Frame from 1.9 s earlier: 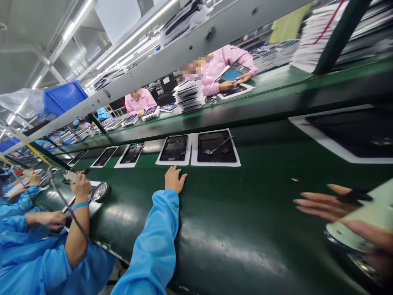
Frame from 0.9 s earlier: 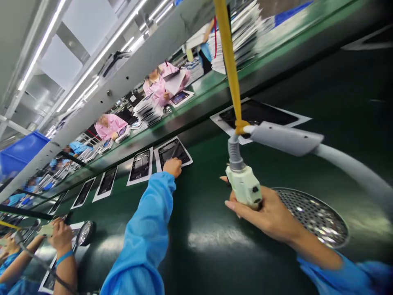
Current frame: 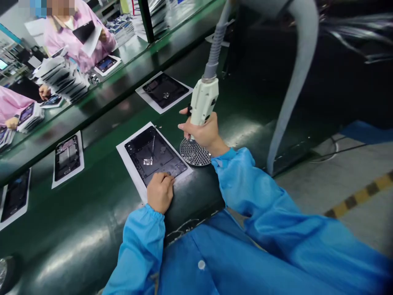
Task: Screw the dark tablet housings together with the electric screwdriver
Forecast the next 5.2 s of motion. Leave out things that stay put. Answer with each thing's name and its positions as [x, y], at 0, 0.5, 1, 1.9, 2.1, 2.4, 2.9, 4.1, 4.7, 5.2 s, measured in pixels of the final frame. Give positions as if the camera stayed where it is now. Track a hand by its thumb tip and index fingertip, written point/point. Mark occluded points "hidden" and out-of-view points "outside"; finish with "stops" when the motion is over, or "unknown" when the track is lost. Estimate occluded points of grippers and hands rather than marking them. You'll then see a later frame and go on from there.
white electric screwdriver: [204, 102] [196, 104] [193, 106] [193, 103] [192, 105] [195, 104] [200, 105] [179, 131] [197, 98] [194, 100]
flex cable with small circuit board: [151, 152] [152, 153] [148, 151] [150, 157] [158, 164] [159, 164] [159, 163] [156, 160] stops
left hand: [173, 179]/[174, 179] [149, 166]/[147, 159] [151, 164]/[148, 162] [158, 171]/[158, 171] [166, 177]/[167, 178] [166, 177]/[165, 177] [168, 182]/[169, 179] [169, 178]/[170, 175] [166, 178]/[168, 175] [165, 177]/[167, 174]
right hand: [179, 125]/[182, 116] [176, 126]/[178, 118] [176, 127]/[178, 120] [174, 128]/[177, 122] [172, 128]/[176, 121] [173, 127]/[176, 120] [167, 135]/[175, 129] [156, 156]/[159, 148] [174, 121]/[179, 118] [174, 122]/[178, 118]

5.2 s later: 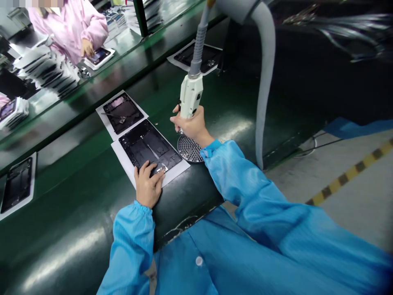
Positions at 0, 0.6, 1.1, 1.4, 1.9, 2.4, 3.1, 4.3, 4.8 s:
white electric screwdriver: [191, 96] [182, 97] [188, 100] [178, 120] [160, 143] [162, 141] [179, 118] [143, 152] [160, 154]
dark tablet housing on white sheet: [150, 150] [150, 150] [150, 150] [150, 150] [150, 150] [150, 150] [151, 157] [118, 117] [118, 117]
dark tablet housing on white sheet: [123, 112] [123, 112] [123, 112] [123, 112] [123, 112] [123, 112] [123, 112] [102, 118] [80, 120]
left hand: [162, 175]/[164, 172] [162, 175]/[164, 172] [163, 176]/[159, 170] [164, 174]/[160, 164] [169, 177]/[162, 163] [170, 177]/[161, 163] [136, 178]/[132, 187] [114, 128]/[107, 129] [82, 172]/[75, 160]
right hand: [171, 118]/[175, 114] [167, 121]/[168, 115] [170, 120]/[171, 112] [153, 146]/[154, 135] [144, 165]/[148, 161] [145, 164]/[145, 153] [158, 141]/[159, 137] [152, 165]/[144, 156] [150, 165]/[154, 166]

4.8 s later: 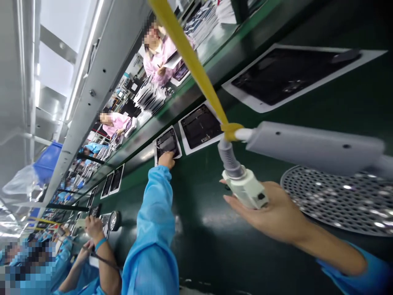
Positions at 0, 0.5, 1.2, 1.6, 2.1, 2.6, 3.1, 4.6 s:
white electric screwdriver: [247, 188] [261, 166] [370, 116] [373, 126] [351, 130] [344, 132] [370, 130] [294, 158]
dark tablet housing on white sheet: [167, 145] [180, 157] [231, 183] [226, 178] stops
flex cable with small circuit board: [182, 143] [182, 143] [182, 143] [182, 143] [212, 183] [212, 181] [235, 190] [235, 187]
left hand: [163, 178]/[160, 168] [179, 176]/[184, 171] [252, 221]/[254, 219] [253, 221]/[257, 219] [227, 199]/[221, 191] [225, 197]/[224, 196] [241, 211]/[244, 211] [244, 208]/[251, 206]
right hand: [228, 196]/[234, 200] [238, 182]/[249, 184] [279, 154]/[304, 149] [286, 158]/[297, 149] [283, 160]/[290, 150] [279, 160]/[287, 149] [274, 163]/[292, 155] [234, 181]/[244, 174]

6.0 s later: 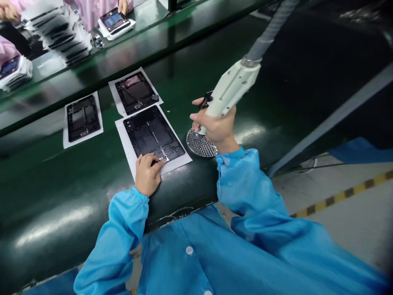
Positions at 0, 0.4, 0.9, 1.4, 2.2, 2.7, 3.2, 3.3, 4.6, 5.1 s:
white electric screwdriver: [232, 88] [214, 95] [210, 98] [185, 113] [171, 125] [168, 129] [171, 129] [181, 123] [164, 149] [154, 153]
dark tablet housing on white sheet: [153, 137] [153, 137] [153, 137] [153, 137] [153, 137] [153, 137] [153, 137] [153, 137] [136, 87] [134, 87]
dark tablet housing on white sheet: [136, 92] [136, 92] [136, 92] [136, 92] [136, 92] [136, 92] [136, 92] [136, 92] [136, 92] [106, 81]
left hand: [160, 165]/[166, 163] [160, 165]/[164, 163] [159, 165]/[164, 163] [163, 164]/[162, 160] [163, 164]/[162, 160] [164, 165]/[160, 157] [163, 165]/[162, 159] [163, 168]/[162, 162] [122, 100]/[119, 97] [112, 118]/[108, 115]
right hand: [189, 113]/[195, 107] [180, 118]/[186, 112] [178, 120]/[183, 115] [156, 137]/[158, 130] [147, 149]/[147, 139] [147, 149]/[149, 142] [150, 147]/[150, 139] [155, 143]/[155, 134] [151, 158]/[155, 159] [148, 161]/[156, 162]

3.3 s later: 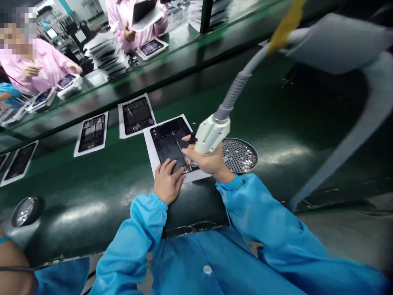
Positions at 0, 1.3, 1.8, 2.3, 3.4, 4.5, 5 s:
white electric screwdriver: [211, 134] [192, 157] [181, 159] [179, 148] [259, 111] [250, 113] [262, 112]
dark tablet housing on white sheet: [173, 146] [162, 105] [124, 121] stops
dark tablet housing on white sheet: [136, 115] [136, 115] [137, 105] [125, 107] [172, 147] [175, 149] [175, 149]
flex cable with small circuit board: [170, 111] [170, 111] [170, 111] [170, 111] [170, 111] [186, 154] [184, 154]
left hand: [184, 176]/[185, 170] [152, 109]/[150, 106] [141, 124]/[138, 122] [130, 124]/[131, 123] [172, 181]/[175, 173] [177, 173]/[175, 169] [180, 173]/[177, 171]
right hand: [182, 150]/[183, 142] [178, 163]/[181, 165] [175, 166]/[183, 168] [176, 159]/[185, 159] [224, 128]/[226, 122] [220, 131]/[223, 125] [217, 131]/[225, 126]

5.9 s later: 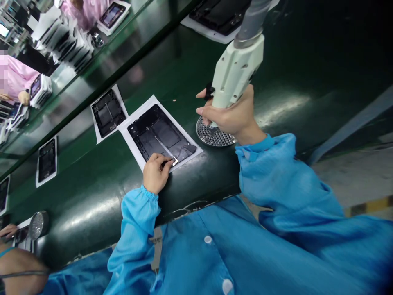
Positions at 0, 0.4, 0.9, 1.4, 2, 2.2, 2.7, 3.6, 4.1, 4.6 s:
white electric screwdriver: [237, 73] [238, 71] [222, 89] [185, 125] [181, 132] [182, 129] [212, 71] [231, 47] stops
flex cable with small circuit board: [165, 147] [165, 147] [160, 149] [155, 152] stops
left hand: [171, 161]/[172, 160] [174, 160]/[173, 162] [178, 156]/[168, 158] [175, 157]/[171, 159] [172, 157]/[170, 161] [174, 157]/[170, 159] [158, 147]/[155, 151] [152, 144]/[148, 148] stops
right hand: [191, 109]/[199, 100] [196, 109]/[199, 102] [174, 132]/[179, 118] [161, 151]/[160, 139] [160, 155]/[159, 145] [158, 157]/[157, 140] [173, 119]/[179, 105] [189, 95]/[197, 84] [187, 95]/[198, 84] [184, 101]/[192, 84]

